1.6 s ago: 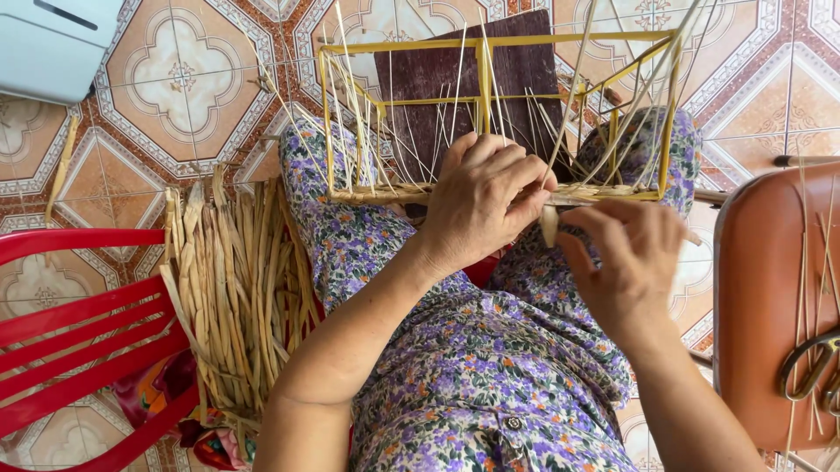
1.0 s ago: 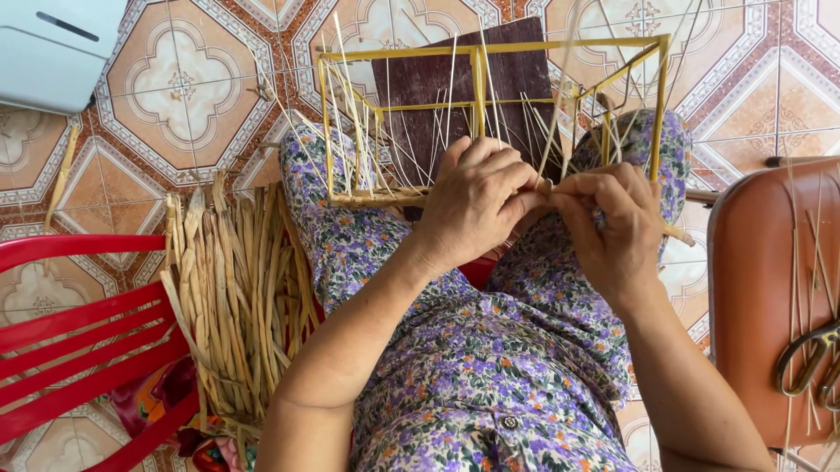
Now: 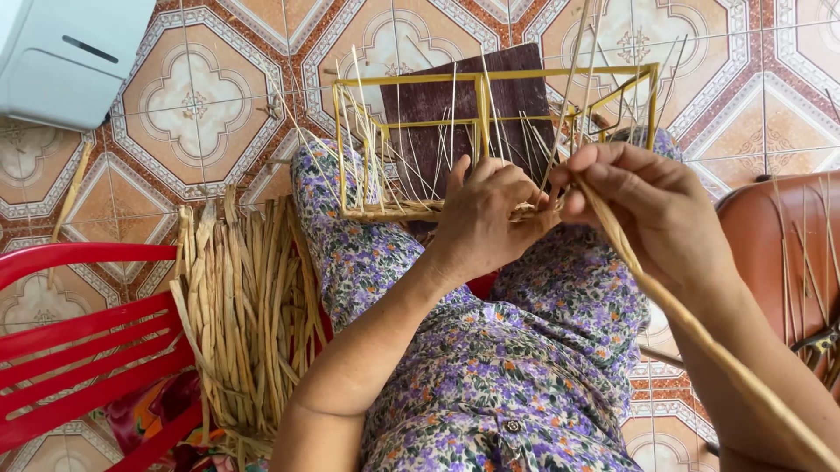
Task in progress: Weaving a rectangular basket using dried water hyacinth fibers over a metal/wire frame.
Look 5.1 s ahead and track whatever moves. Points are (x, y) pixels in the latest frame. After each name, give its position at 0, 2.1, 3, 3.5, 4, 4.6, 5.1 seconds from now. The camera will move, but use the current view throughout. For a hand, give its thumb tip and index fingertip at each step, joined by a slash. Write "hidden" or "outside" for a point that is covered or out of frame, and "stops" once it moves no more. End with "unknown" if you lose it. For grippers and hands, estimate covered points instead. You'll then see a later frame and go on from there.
dried water hyacinth strand: (663, 299) (570, 74) (556, 93) (559, 99) (549, 123) (542, 130) (584, 341)
left hand: (554, 216)/(535, 210) (538, 201)/(523, 204) (539, 197)/(523, 201) (536, 221)/(523, 194) (542, 208)/(523, 199) (539, 197)/(522, 196) (538, 198)/(519, 200)
right hand: (599, 169)/(573, 171) (585, 5)/(583, 39) (552, 134)/(550, 148) (555, 137)/(553, 155) (556, 168)/(554, 169) (548, 229)/(547, 217) (563, 297)/(550, 269)

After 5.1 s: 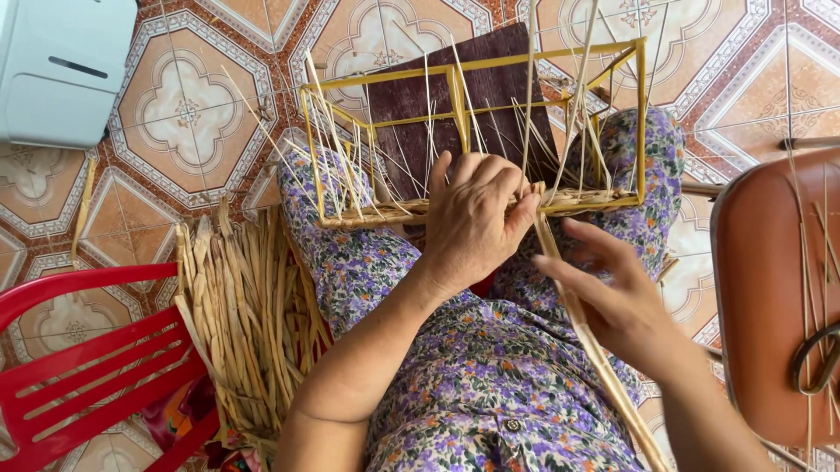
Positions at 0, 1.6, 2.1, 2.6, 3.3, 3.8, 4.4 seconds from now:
yellow wire basket frame with partial weave: (472, 142) (464, 154) stops
dried water hyacinth strand: (591, 344) (519, 81) (615, 75) (571, 106) (563, 117) (551, 122) (528, 149)
left hand: (537, 197)/(517, 199) (538, 195)/(530, 194) (535, 224)/(528, 210) (541, 228)/(526, 211) (540, 230)/(527, 199) (539, 235)/(523, 203) (532, 227)/(519, 186)
right hand: (568, 296)/(552, 270) (528, 152)/(507, 140) (634, 12)/(609, 31) (575, 90)/(566, 114) (566, 96)/(558, 119) (558, 151)/(556, 152) (549, 173)/(564, 177)

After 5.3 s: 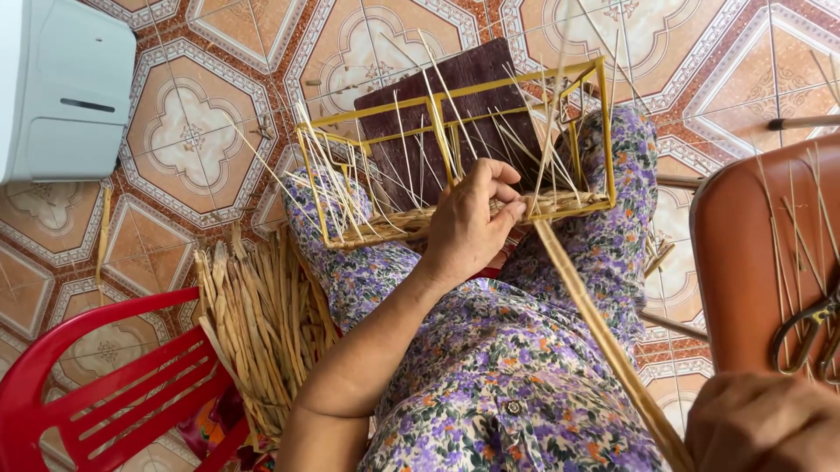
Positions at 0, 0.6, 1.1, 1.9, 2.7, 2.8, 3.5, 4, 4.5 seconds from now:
dried water hyacinth strand: (609, 346) (619, 303) (665, 337) (590, 95) (580, 109) (594, 108) (538, 154) (531, 157) (542, 156)
left hand: (524, 203)/(511, 181) (527, 204)/(529, 196) (538, 217)/(537, 215) (529, 191)/(517, 202) (539, 226)/(523, 212) (546, 223)/(528, 211) (538, 235)/(522, 191) (534, 234)/(518, 193) (543, 215)/(526, 210)
right hand: outside (576, 278)/(571, 266) (603, 311)/(582, 301) (573, 215)/(544, 206) (599, 47)/(584, 33) (598, 54)/(588, 44) (537, 120)/(534, 133) (534, 128)/(531, 138) (619, 217)/(618, 211)

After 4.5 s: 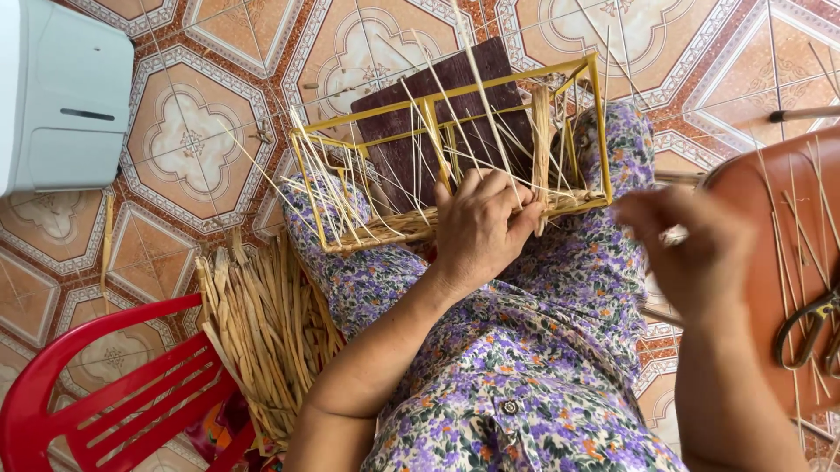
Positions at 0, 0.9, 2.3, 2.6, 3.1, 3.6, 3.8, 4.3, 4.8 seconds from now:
dried water hyacinth strand: (541, 151) (589, 327) (599, 85) (630, 181) (476, 146) (530, 78) (592, 81) (618, 117) (573, 134)
left hand: (543, 210)/(527, 206) (545, 204)/(522, 212) (549, 193)/(525, 202) (541, 191)/(521, 202) (541, 189)/(519, 199) (546, 196)/(531, 193) (533, 235)/(515, 211) (547, 231)/(519, 184) (559, 218)/(544, 204)
right hand: (620, 210)/(619, 204) (546, 261)/(536, 249) (546, 175)/(528, 154) (558, 188)/(530, 178) (639, 132)/(647, 59) (525, 137)/(542, 96) (581, 72)/(588, 59) (625, 61)/(653, 30) (583, 107)/(574, 119)

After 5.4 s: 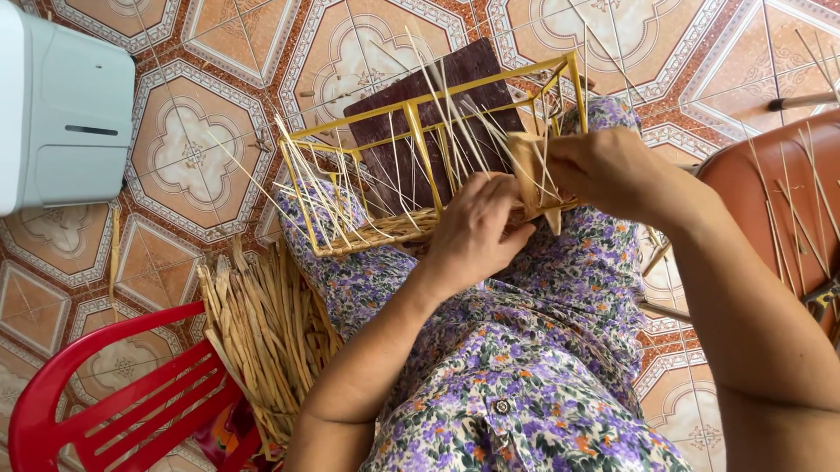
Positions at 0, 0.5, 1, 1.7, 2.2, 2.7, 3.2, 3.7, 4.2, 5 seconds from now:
dried water hyacinth strand: (528, 168) (546, 213) (580, 329) (668, 276) (597, 102) (579, 104) (565, 135) (544, 154) (543, 178) (613, 293)
left hand: (534, 228)/(520, 197) (533, 203)/(519, 189) (535, 200)/(520, 183) (548, 234)/(537, 219) (541, 193)/(526, 193) (555, 201)/(542, 192) (547, 217)/(531, 204) (542, 224)/(527, 187) (551, 208)/(530, 203) (548, 207)/(522, 208)
right hand: (546, 172)/(561, 177) (577, 260)/(571, 274) (553, 258)/(534, 239) (564, 258)/(550, 255) (588, 238)/(580, 255) (566, 113)/(556, 108) (581, 113)/(566, 107) (548, 118)/(553, 135) (572, 233)/(569, 224) (572, 250)/(564, 273)

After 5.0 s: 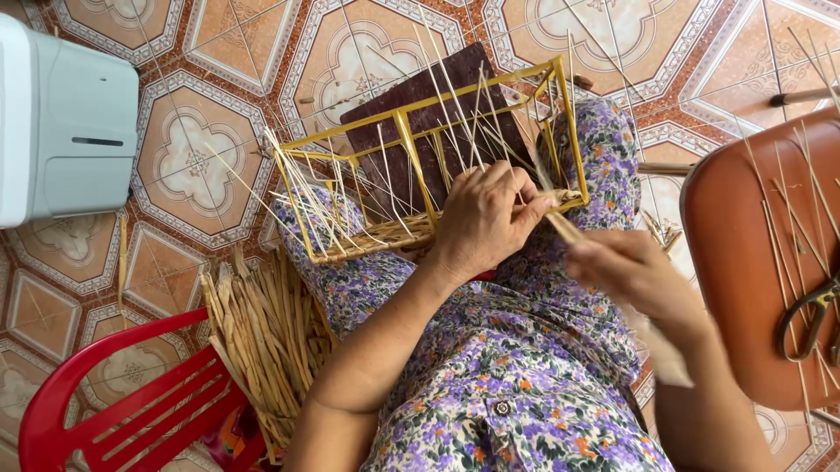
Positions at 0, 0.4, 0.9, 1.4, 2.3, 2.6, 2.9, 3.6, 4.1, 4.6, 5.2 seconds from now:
dried water hyacinth strand: (617, 291) (592, 324) (546, 88) (593, 87) (565, 145) (560, 152) (564, 167) (646, 286) (701, 223) (523, 176) (621, 111)
left hand: (550, 205)/(524, 205) (556, 222)/(547, 205) (552, 189)/(542, 188) (541, 216)/(541, 182) (564, 217)/(551, 184) (557, 215)/(537, 178) (549, 217)/(541, 197) (556, 201)/(539, 207) (555, 212)/(566, 189) (562, 206)/(564, 196) (572, 238)/(547, 190)
right hand: (575, 248)/(567, 270) (592, 276)/(570, 289) (566, 213)/(561, 202) (571, 110)/(565, 108) (566, 120)/(563, 122) (560, 125)/(553, 127) (586, 169)/(577, 152) (755, 355)/(737, 364) (660, 233)/(643, 232) (615, 174)/(604, 184) (626, 91)/(625, 70)

